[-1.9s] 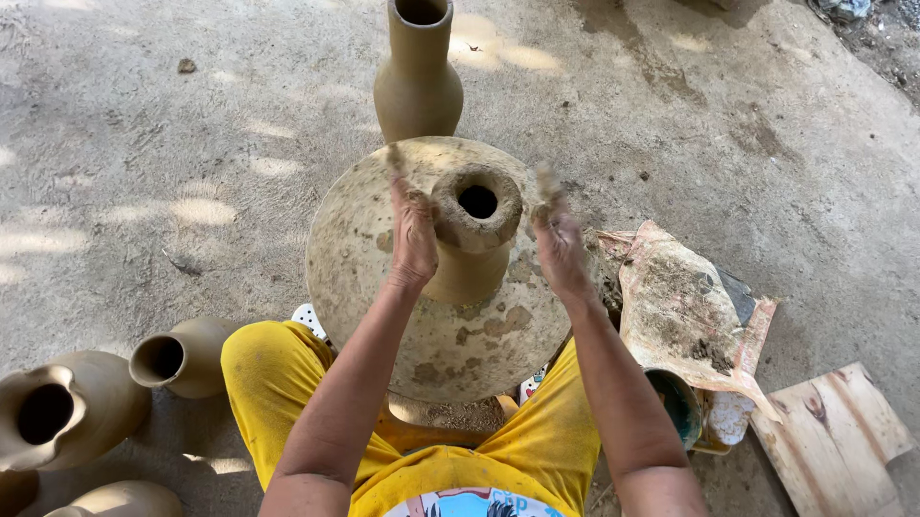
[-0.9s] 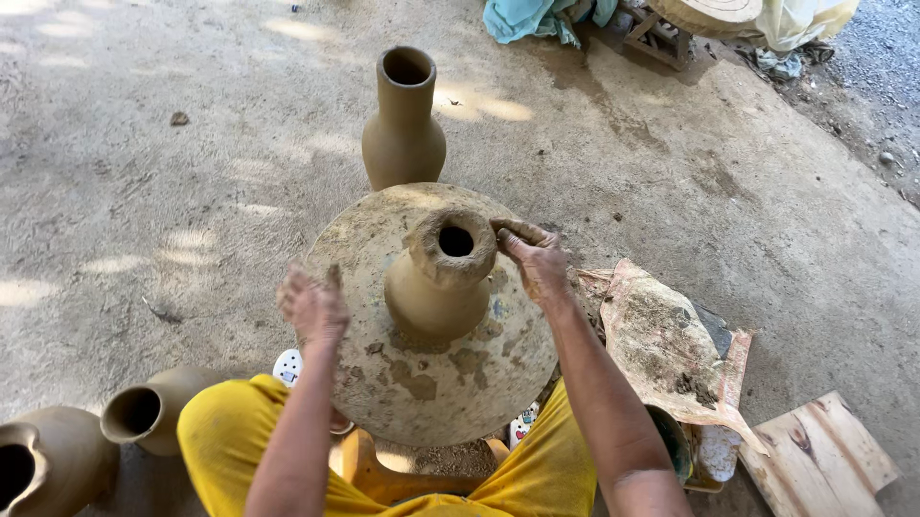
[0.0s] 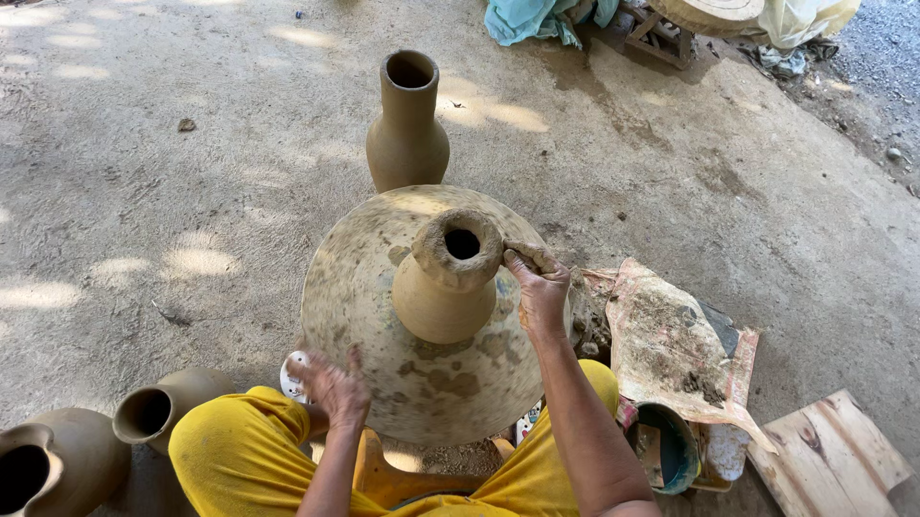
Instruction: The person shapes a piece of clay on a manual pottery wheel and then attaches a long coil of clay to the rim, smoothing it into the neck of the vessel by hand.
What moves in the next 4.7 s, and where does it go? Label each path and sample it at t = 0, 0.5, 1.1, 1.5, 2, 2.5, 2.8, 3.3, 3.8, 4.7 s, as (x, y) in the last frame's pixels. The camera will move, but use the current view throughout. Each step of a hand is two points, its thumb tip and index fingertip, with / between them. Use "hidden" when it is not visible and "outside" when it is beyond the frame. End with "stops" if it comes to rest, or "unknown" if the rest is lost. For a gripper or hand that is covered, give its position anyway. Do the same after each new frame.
left hand: (356, 339)/(293, 332) (445, 319)/(424, 222) (446, 297)/(440, 233) (457, 303)/(429, 239) (480, 298)/(422, 263) (480, 325)/(425, 282) (479, 340)/(427, 297) (413, 296)/(378, 271) (445, 238)/(442, 188) (442, 217)/(472, 180)
right hand: (508, 256)/(512, 243) (518, 259)/(523, 249) (513, 264)/(518, 251) (516, 262)/(522, 250) (511, 266)/(517, 256) (506, 271)/(513, 264) (501, 274)/(507, 265) (498, 313)/(499, 308) (658, 290)/(652, 293) (529, 336)/(528, 304)

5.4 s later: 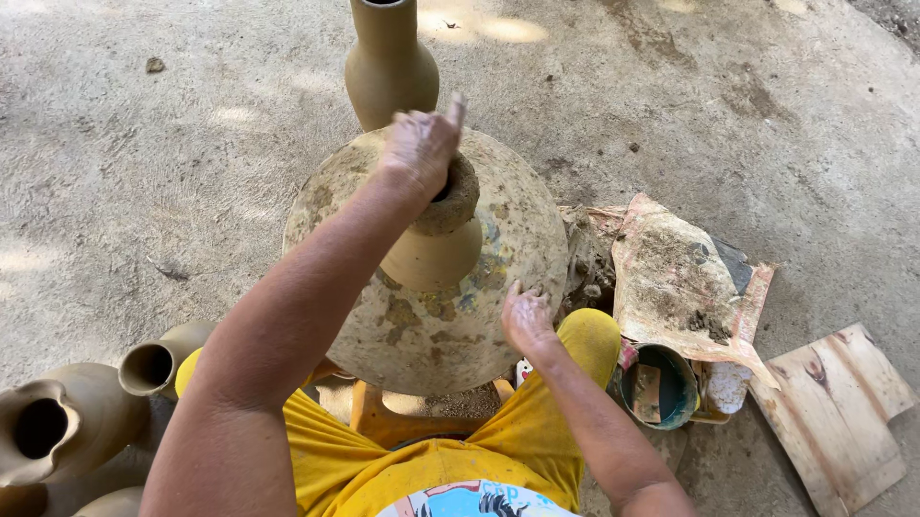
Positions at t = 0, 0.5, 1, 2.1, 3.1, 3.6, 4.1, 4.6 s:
left hand: (417, 145)/(452, 88) (426, 150)/(449, 88) (440, 142)/(448, 102) (453, 156)/(468, 97) (451, 156)/(489, 109) (449, 173)/(482, 119) (440, 170)/(472, 114) (442, 164)/(457, 115)
right hand: (516, 304)/(523, 279) (463, 358)/(465, 360) (429, 375)/(435, 368) (488, 339)/(495, 336) (458, 357)/(469, 349) (428, 373)/(430, 356) (450, 371)/(459, 360) (429, 386)/(428, 364)

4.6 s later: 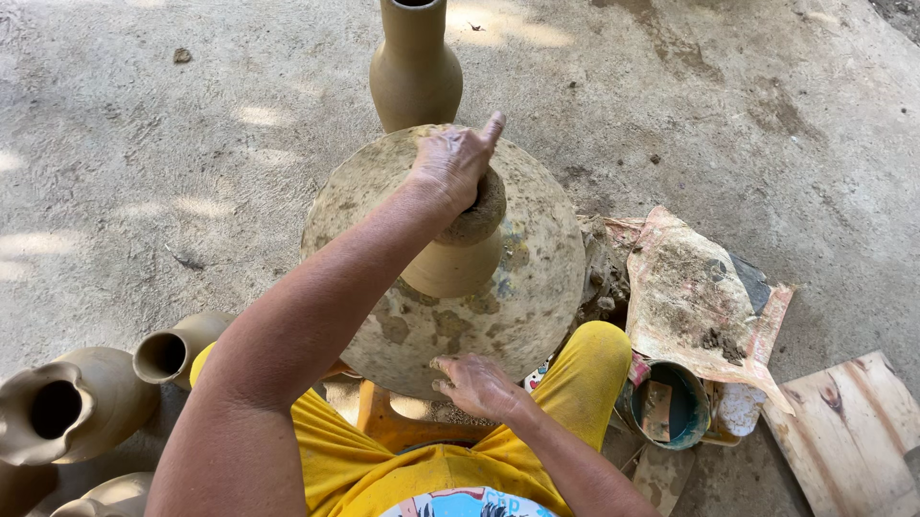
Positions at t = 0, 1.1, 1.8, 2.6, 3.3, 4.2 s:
clay vessel with thick rough rim: (460, 234) (450, 215) (442, 211) (454, 212) (455, 220) (446, 225)
left hand: (462, 165)/(480, 116) (430, 230)/(357, 184) (440, 205)/(387, 159) (507, 255)/(420, 202) (506, 256)/(422, 212) (518, 261)/(423, 204)
right hand: (437, 387)/(437, 364) (560, 175)/(525, 159) (522, 137)/(475, 121) (495, 143)/(494, 141) (482, 183)/(489, 177) (457, 221)/(452, 207)

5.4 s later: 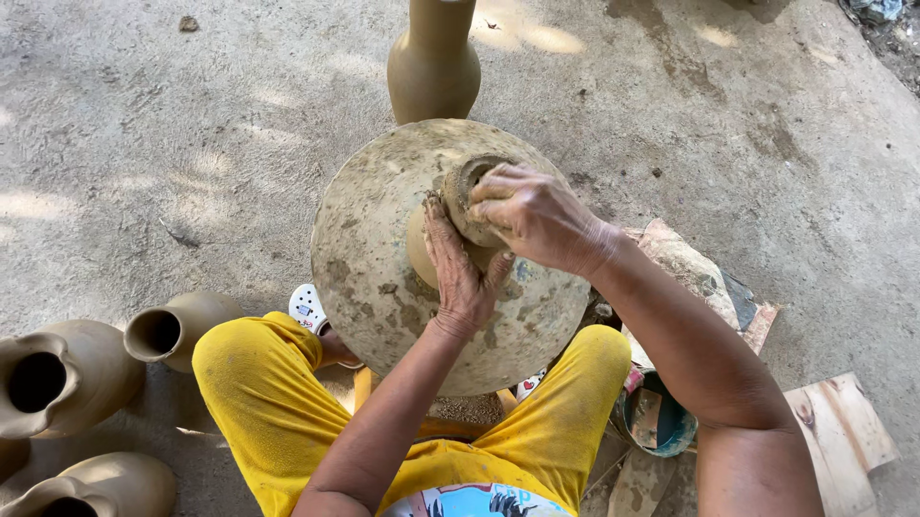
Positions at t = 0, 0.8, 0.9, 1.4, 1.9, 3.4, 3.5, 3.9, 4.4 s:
clay vessel with thick rough rim: (470, 220) (475, 212) (476, 213) (479, 211) (481, 209) (489, 209) stops
left hand: (511, 255)/(437, 211) (515, 245)/(432, 188) (510, 236)/(429, 185) (498, 233)/(420, 176) (497, 234)/(431, 177) (516, 242)/(437, 171) (513, 233)/(436, 169) (446, 204)/(404, 158) (478, 329)/(460, 275)
right hand: (478, 220)/(481, 222) (537, 155)/(530, 155) (525, 168)/(519, 165) (529, 208)/(545, 210) (509, 137)/(508, 125) (547, 117)/(526, 102) (550, 133)/(516, 127) (598, 135)/(561, 111) (690, 223)/(747, 197)

